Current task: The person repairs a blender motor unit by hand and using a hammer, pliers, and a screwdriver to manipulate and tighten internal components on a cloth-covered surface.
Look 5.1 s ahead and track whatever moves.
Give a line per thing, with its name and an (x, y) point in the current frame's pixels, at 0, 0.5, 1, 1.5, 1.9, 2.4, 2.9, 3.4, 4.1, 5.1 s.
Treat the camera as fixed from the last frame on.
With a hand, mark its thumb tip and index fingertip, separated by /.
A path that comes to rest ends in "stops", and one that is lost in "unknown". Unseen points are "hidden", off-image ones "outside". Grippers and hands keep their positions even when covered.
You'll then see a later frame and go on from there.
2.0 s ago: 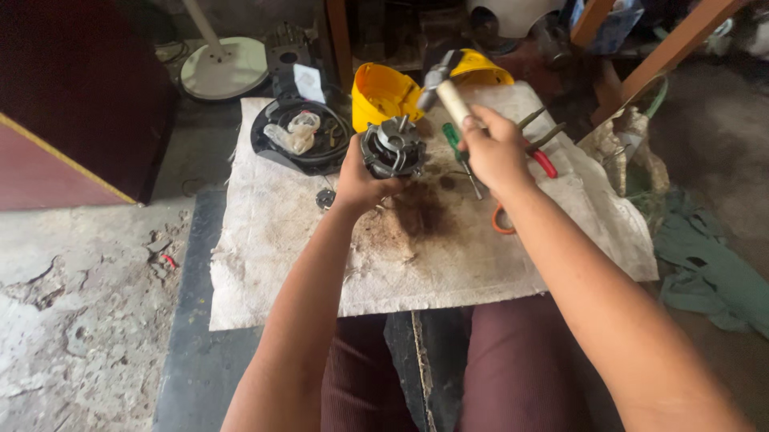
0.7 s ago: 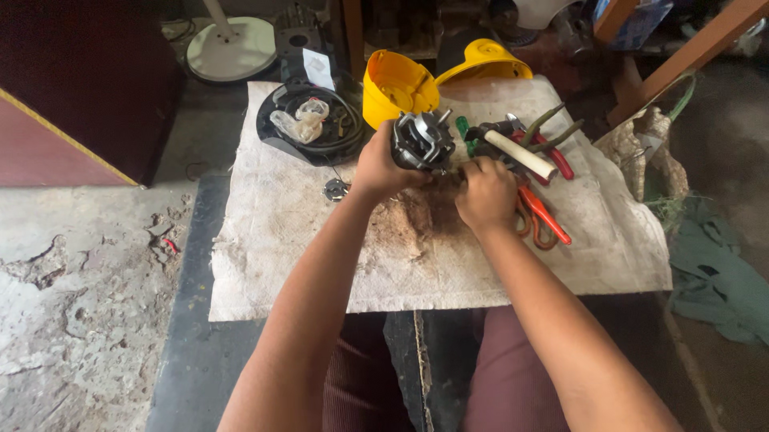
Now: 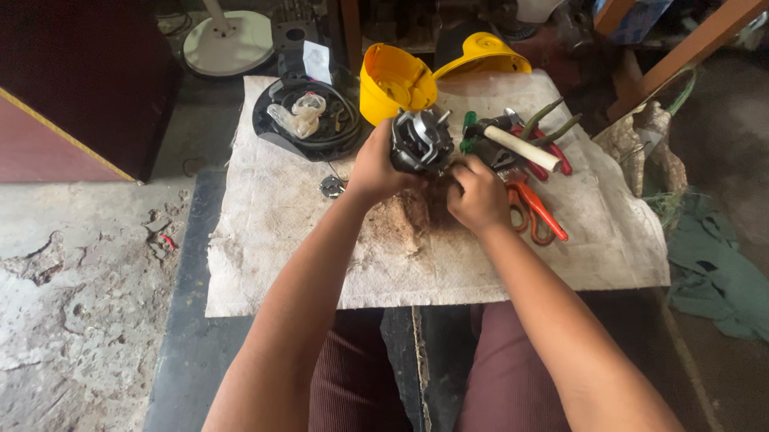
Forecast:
blender motor: (421, 142) (418, 154) (421, 148) (412, 157) (421, 159) stops
left hand: (421, 185)/(399, 123) (417, 196)/(407, 130) (420, 191)/(410, 125) (406, 188)/(398, 140) (403, 189)/(401, 147) (405, 187)/(404, 143) stops
right hand: (456, 185)/(449, 171) (457, 189)/(452, 174) (446, 190)/(442, 175) (447, 189)/(447, 171) (456, 174)/(462, 167) (456, 159)/(456, 154) (457, 154)/(457, 156) (456, 157)/(454, 158) (460, 157)/(455, 156) (452, 161)/(452, 169)

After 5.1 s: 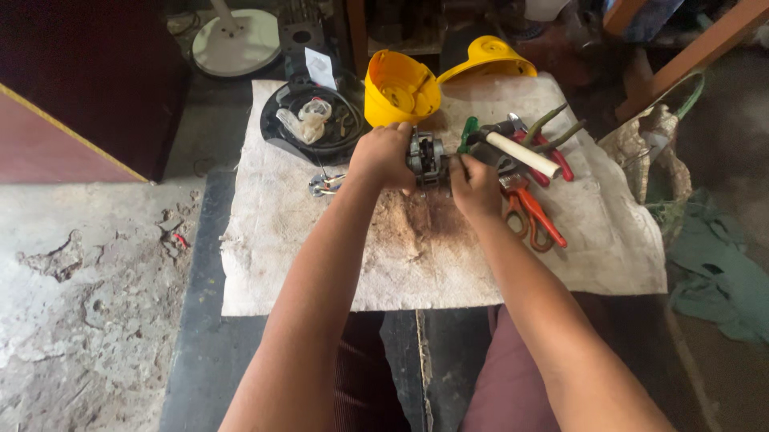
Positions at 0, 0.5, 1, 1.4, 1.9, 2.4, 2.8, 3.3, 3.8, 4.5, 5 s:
left hand: (406, 190)/(405, 139) (408, 190)/(407, 139) (409, 193)/(409, 138) (408, 191)/(407, 142) (406, 191)/(408, 139) (406, 189)/(405, 142) (406, 191)/(405, 142) (406, 192)/(406, 138) (418, 196)/(410, 159) (405, 184)/(409, 124) (414, 192)/(401, 134)
right hand: (453, 161)/(454, 168) (451, 167)/(456, 169) (452, 168)/(457, 169) (430, 156)/(429, 149) (429, 157)/(427, 149) (428, 157)/(425, 148) (430, 158)/(427, 146) (465, 164)/(473, 157) (458, 165)/(463, 158) (455, 163)/(463, 137) (445, 173)/(450, 145)

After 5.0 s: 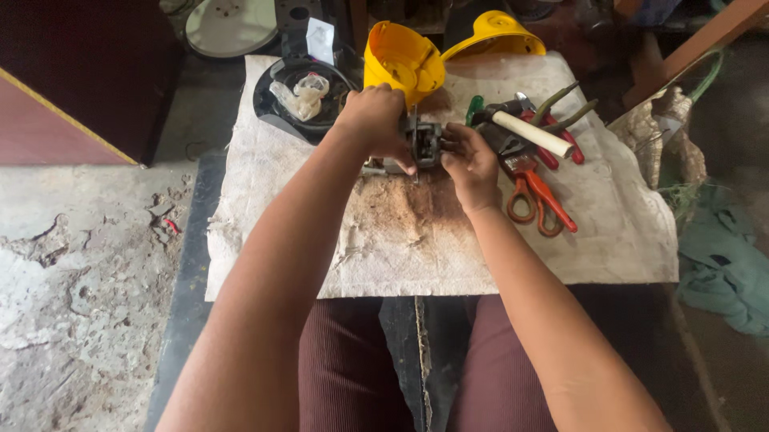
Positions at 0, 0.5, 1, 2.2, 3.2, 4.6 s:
left hand: (408, 175)/(396, 113) (404, 190)/(396, 140) (406, 191)/(398, 141) (405, 189)/(399, 139) (405, 191)/(400, 138) (404, 190)/(402, 131)
right hand: (442, 156)/(448, 127) (442, 151)/(445, 134) (444, 142)/(443, 132) (425, 122)/(425, 123) (427, 124)/(431, 114) (422, 123)/(425, 121)

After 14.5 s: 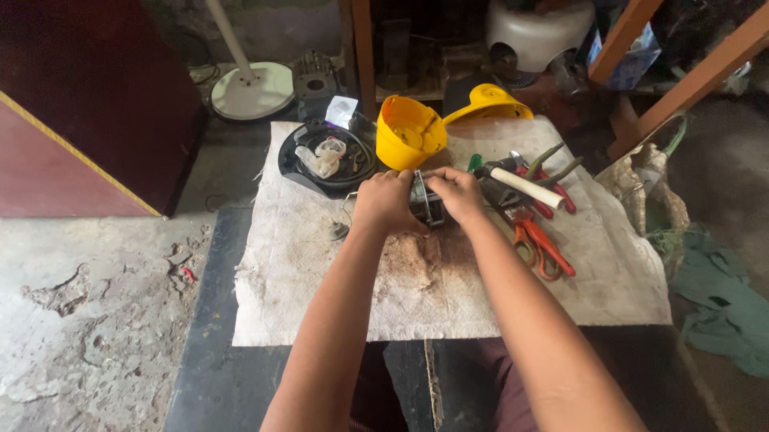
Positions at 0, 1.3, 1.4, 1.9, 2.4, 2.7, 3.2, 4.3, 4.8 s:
pliers with olive-green handles: (544, 168) (544, 168) (544, 168) (544, 168) (544, 168) (544, 168) (517, 161) (494, 169) (476, 171)
right hand: (432, 182)/(428, 179) (428, 184)/(427, 177) (428, 185)/(427, 176) (428, 184)/(427, 174) (429, 181)/(428, 178) (477, 168)/(471, 160) (548, 182)/(533, 171) (532, 193)/(518, 172) (517, 180)/(499, 170)

